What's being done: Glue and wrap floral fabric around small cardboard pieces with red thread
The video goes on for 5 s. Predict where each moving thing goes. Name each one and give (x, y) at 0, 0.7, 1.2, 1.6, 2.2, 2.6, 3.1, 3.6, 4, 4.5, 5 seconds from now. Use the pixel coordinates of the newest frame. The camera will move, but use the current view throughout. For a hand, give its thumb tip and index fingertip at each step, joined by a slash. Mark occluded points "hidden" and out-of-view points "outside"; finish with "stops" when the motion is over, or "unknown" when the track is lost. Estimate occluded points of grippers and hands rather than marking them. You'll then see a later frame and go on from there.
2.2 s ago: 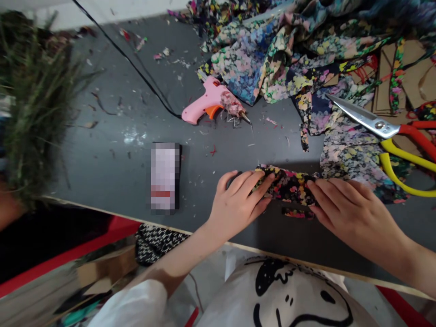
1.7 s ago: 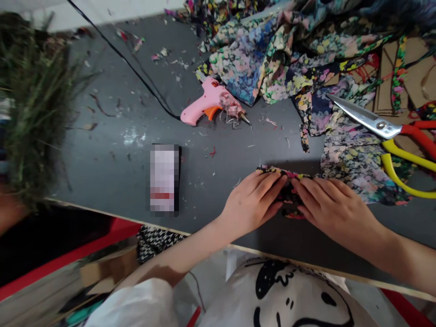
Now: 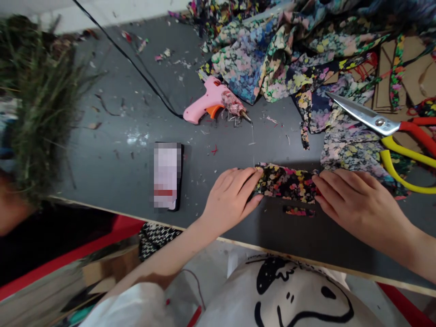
left hand: (261, 193)/(264, 171) (282, 195)/(283, 173) (268, 193)/(281, 171) (247, 164)/(247, 154) (243, 155)/(245, 159) (237, 170)/(242, 164) (248, 167)/(251, 157) (246, 156)/(248, 160) (119, 124)/(137, 143) (238, 189)/(233, 177) (175, 140)/(176, 166)
right hand: (319, 194)/(313, 179) (299, 194)/(293, 175) (316, 175)/(315, 175) (313, 177)/(313, 178) (312, 176)/(311, 177) (312, 176)/(311, 176) (313, 176)/(310, 176) (312, 176)/(311, 176) (311, 176)/(309, 174) (306, 182)/(311, 175) (322, 186)/(319, 184)

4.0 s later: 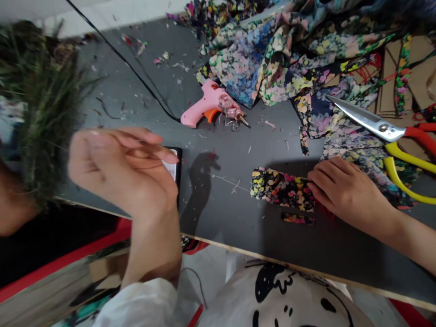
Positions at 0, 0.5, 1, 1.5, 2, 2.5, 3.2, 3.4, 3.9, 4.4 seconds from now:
wide dark floral fabric-wrapped strip: (285, 189) (284, 189) (296, 192) (327, 169) hidden hidden (303, 166) (301, 176) (297, 175) (288, 165)
left hand: (108, 136)/(130, 154) (236, 195)/(231, 182) (170, 149)/(171, 175) (258, 189)/(260, 169) (250, 184)/(250, 163) (288, 176)/(284, 143) (284, 176)/(271, 136) (295, 168)/(289, 170) (297, 168)/(293, 171) (279, 159)/(274, 155)
right hand: (311, 183)/(309, 180) (305, 190)/(311, 182) (322, 195)/(318, 193) (347, 167)/(345, 154) unknown

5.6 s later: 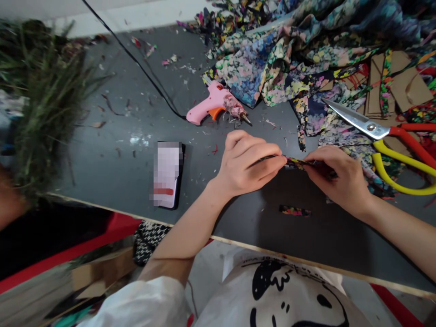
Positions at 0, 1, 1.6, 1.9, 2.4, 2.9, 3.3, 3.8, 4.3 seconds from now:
wide dark floral fabric-wrapped strip: (290, 163) (288, 163) (289, 163) (289, 165) (297, 165) (305, 168) (304, 168) (303, 167) (292, 163)
left hand: (280, 159)/(283, 162) (281, 160)/(280, 162) (281, 162)/(281, 166) (285, 168)/(281, 168) (302, 166)/(302, 170) (305, 166)/(304, 173) (300, 168)/(304, 174) (299, 170)/(301, 171) (302, 169)/(301, 169)
right hand: (307, 165)/(303, 166) (306, 167)/(302, 167) (305, 171)/(296, 169) (309, 167)/(305, 175) (309, 164)/(309, 170) (309, 160)/(310, 167) (308, 159)/(309, 167) (315, 158)/(310, 164) (306, 163)/(308, 164)

